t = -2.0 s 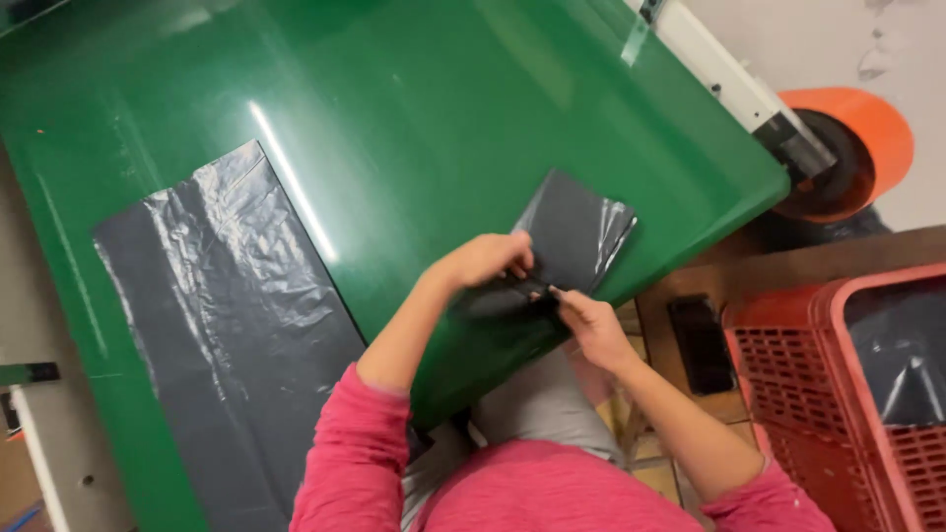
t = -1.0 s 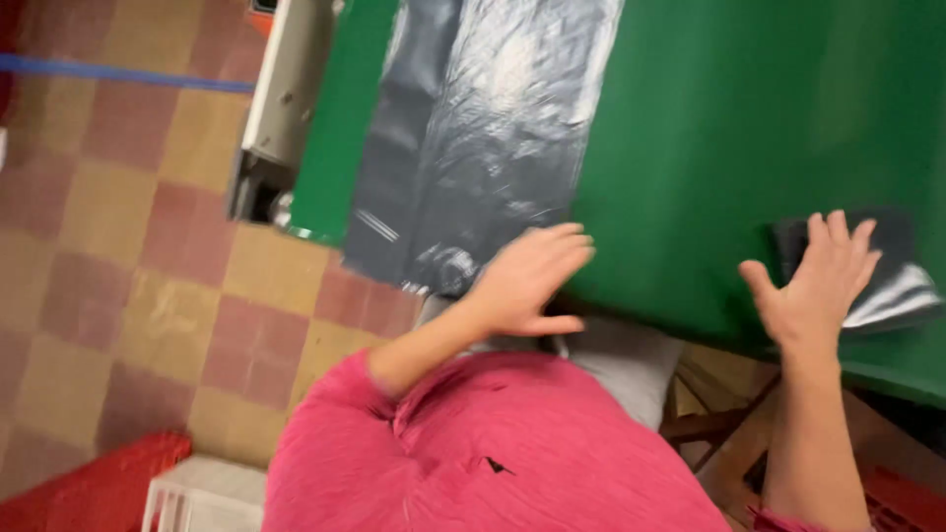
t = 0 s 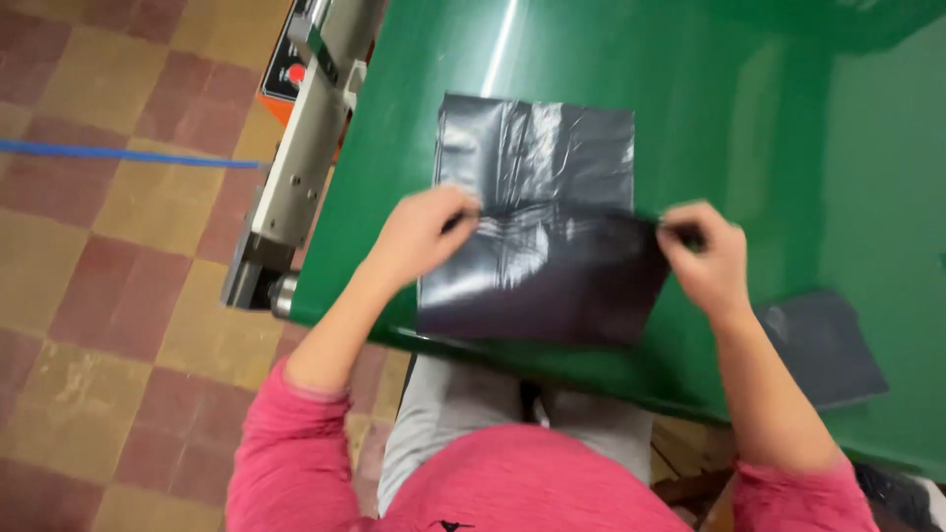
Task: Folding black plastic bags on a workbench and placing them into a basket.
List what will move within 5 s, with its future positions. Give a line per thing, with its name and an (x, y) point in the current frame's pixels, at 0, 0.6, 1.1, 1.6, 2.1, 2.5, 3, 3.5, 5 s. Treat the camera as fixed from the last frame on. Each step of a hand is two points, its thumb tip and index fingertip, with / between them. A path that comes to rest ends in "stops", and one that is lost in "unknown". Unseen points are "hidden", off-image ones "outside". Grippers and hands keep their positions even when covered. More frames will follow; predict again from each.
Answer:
black plastic bag: (535, 229) (522, 231) (509, 245) (548, 274) (585, 282) (783, 358) (819, 365) (929, 476) hidden
left hand: (471, 225)/(469, 211) (509, 184)/(497, 166) (407, 207)/(427, 203) (490, 336)/(486, 325) (574, 259)/(551, 246) (775, 335)/(764, 317) (826, 339)/(821, 303) outside (667, 415)/(684, 390)
right hand: (658, 235)/(664, 226) (560, 167)/(566, 145) (590, 278)/(583, 269) (506, 342)/(497, 310) (613, 306)/(600, 291) (806, 388)/(862, 387) (855, 391)/(923, 398) outside outside

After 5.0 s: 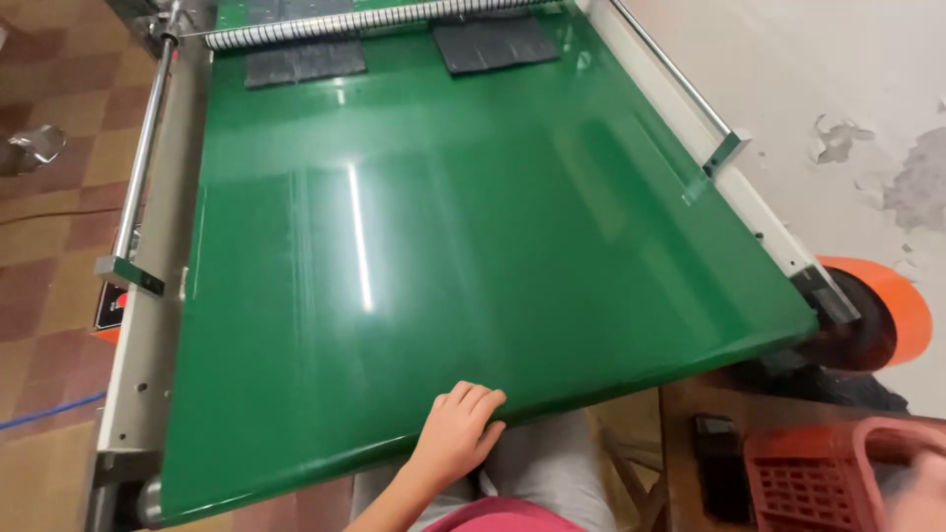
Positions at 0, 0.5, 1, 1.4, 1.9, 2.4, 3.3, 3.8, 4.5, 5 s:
black plastic bag: (492, 41) (492, 41) (492, 41) (608, 286) (567, 272) (574, 268) (590, 295) (611, 309) (602, 313) (594, 318)
black plastic bag: (303, 56) (303, 56) (303, 56) (303, 56) (303, 56) (303, 56) (303, 56) (303, 56) (303, 56) (99, 378)
left hand: (500, 426)/(500, 396) (501, 435)/(506, 400) (561, 394)/(568, 335) (561, 413)/(580, 387) (504, 224)/(494, 217) (544, 244)/(525, 223) (501, 350)/(502, 325) (567, 283)/(546, 309) (513, 290)/(505, 270) (310, 474)/(300, 415)
right hand: (921, 461)/(920, 442) (591, 420)/(585, 410) (615, 406)/(608, 389) (700, 408)/(736, 375) (620, 246)/(637, 236) (596, 235)/(596, 220) (607, 350)/(601, 326) (593, 368)/(574, 352) (547, 334)/(566, 287) (401, 453)/(367, 410)

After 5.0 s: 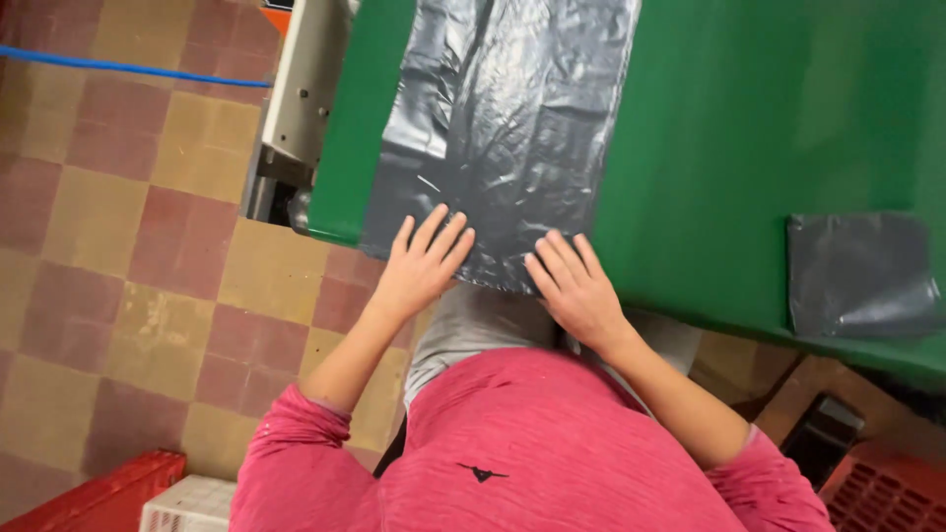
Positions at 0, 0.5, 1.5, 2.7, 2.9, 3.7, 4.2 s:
black plastic bag: (506, 126) (553, 174) (537, 161) (563, 194) (564, 195) (861, 284) (819, 266)
left hand: (452, 285)/(466, 231) (452, 198)/(452, 188) (427, 87)/(500, 99) (545, 154)/(526, 155) (554, 144)/(530, 145) (917, 241)/(896, 218) (874, 254)/(860, 216)
right hand: (543, 309)/(533, 256) (682, 231)/(677, 216) (624, 157)/(619, 148) (611, 207)/(597, 193) (614, 208)/(594, 196) (944, 310)/outside (895, 310)/outside

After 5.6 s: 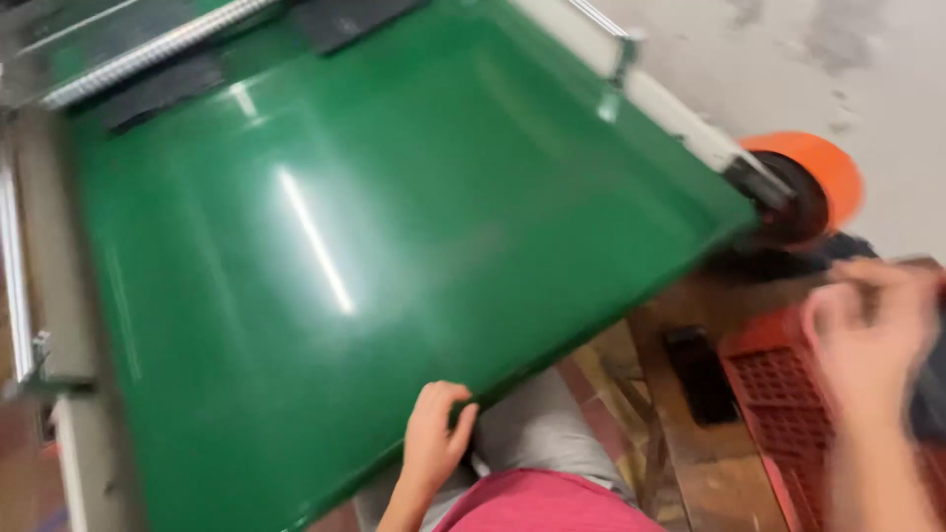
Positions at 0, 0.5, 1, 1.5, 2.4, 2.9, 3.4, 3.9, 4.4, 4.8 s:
black plastic bag: (355, 18) (355, 18) (355, 18) (477, 271) (509, 240) (498, 275) (507, 274) (511, 269) (516, 260) (517, 271)
black plastic bag: (160, 92) (160, 92) (160, 92) (160, 92) (160, 92) (160, 92) (160, 92) (160, 92) (160, 92) (214, 383)
left hand: (472, 409)/(463, 398) (464, 442)/(451, 406) (498, 395)/(487, 335) (484, 396)/(495, 364) (475, 216)/(458, 199) (385, 275)/(415, 269) (487, 359)/(483, 356) (472, 262)/(457, 269) (409, 309)/(395, 282) (295, 525)/(253, 481)
right hand: (832, 291)/(849, 271) (569, 359)/(558, 354) (588, 349)/(578, 335) (687, 314)/(701, 290) (540, 179)/(537, 165) (580, 286)/(568, 280) (494, 356)/(481, 333) (546, 273)/(531, 274) (468, 300)/(455, 264) (348, 490)/(304, 456)

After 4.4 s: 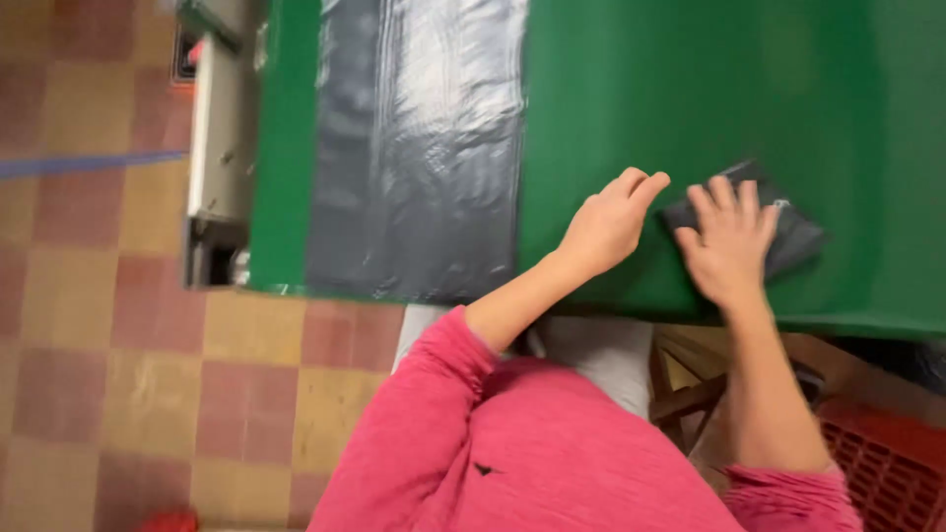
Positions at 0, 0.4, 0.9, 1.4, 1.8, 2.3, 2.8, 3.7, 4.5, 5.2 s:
black plastic bag: (746, 225) (730, 233) (730, 233) (730, 233) (730, 233) (730, 233) (730, 233) (730, 233) hidden hidden
black plastic bag: (418, 133) (422, 151) (474, 190) (489, 151) (492, 151) (477, 186) (484, 202) (620, 233) (720, 224) outside
left hand: (636, 209)/(646, 172) (406, 327)/(395, 271) (361, 314)/(360, 301) (397, 46)/(391, 45) (434, 70)/(410, 47) (339, 140)/(384, 142) (437, 291)/(427, 278) (582, 214)/(582, 196) (737, 205)/(730, 171) (836, 393)/(899, 380)
right hand: (677, 234)/(695, 189) (472, 332)/(456, 281) (590, 311)/(585, 301) (543, 32)/(545, 27) (527, 69)/(533, 49) (539, 220)/(527, 209) (459, 281)/(442, 252) (642, 265)/(683, 245) (769, 246)/(852, 238) outside

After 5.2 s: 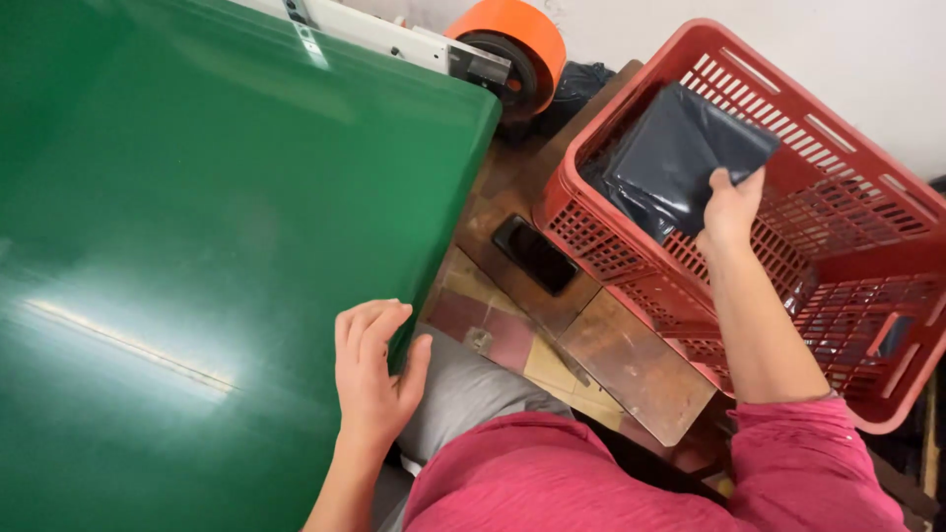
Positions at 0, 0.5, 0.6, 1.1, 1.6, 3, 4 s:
black plastic bag: (687, 160) (667, 131) stops
black plastic bag: hidden hidden hidden outside outside (265, 248) (258, 295)
left hand: (424, 335)/(405, 307) (401, 378)/(386, 362) (405, 384)/(390, 368) (362, 437)/(343, 427) (366, 455)/(335, 439) (196, 271)/(176, 272) (216, 353)/(234, 331)
right hand: (716, 170)/(740, 141) (665, 172)/(686, 128) (638, 166)/(631, 113) (559, 163)/(562, 159) (438, 287)/(430, 271) (300, 142)/(293, 107) (369, 249)/(349, 250)

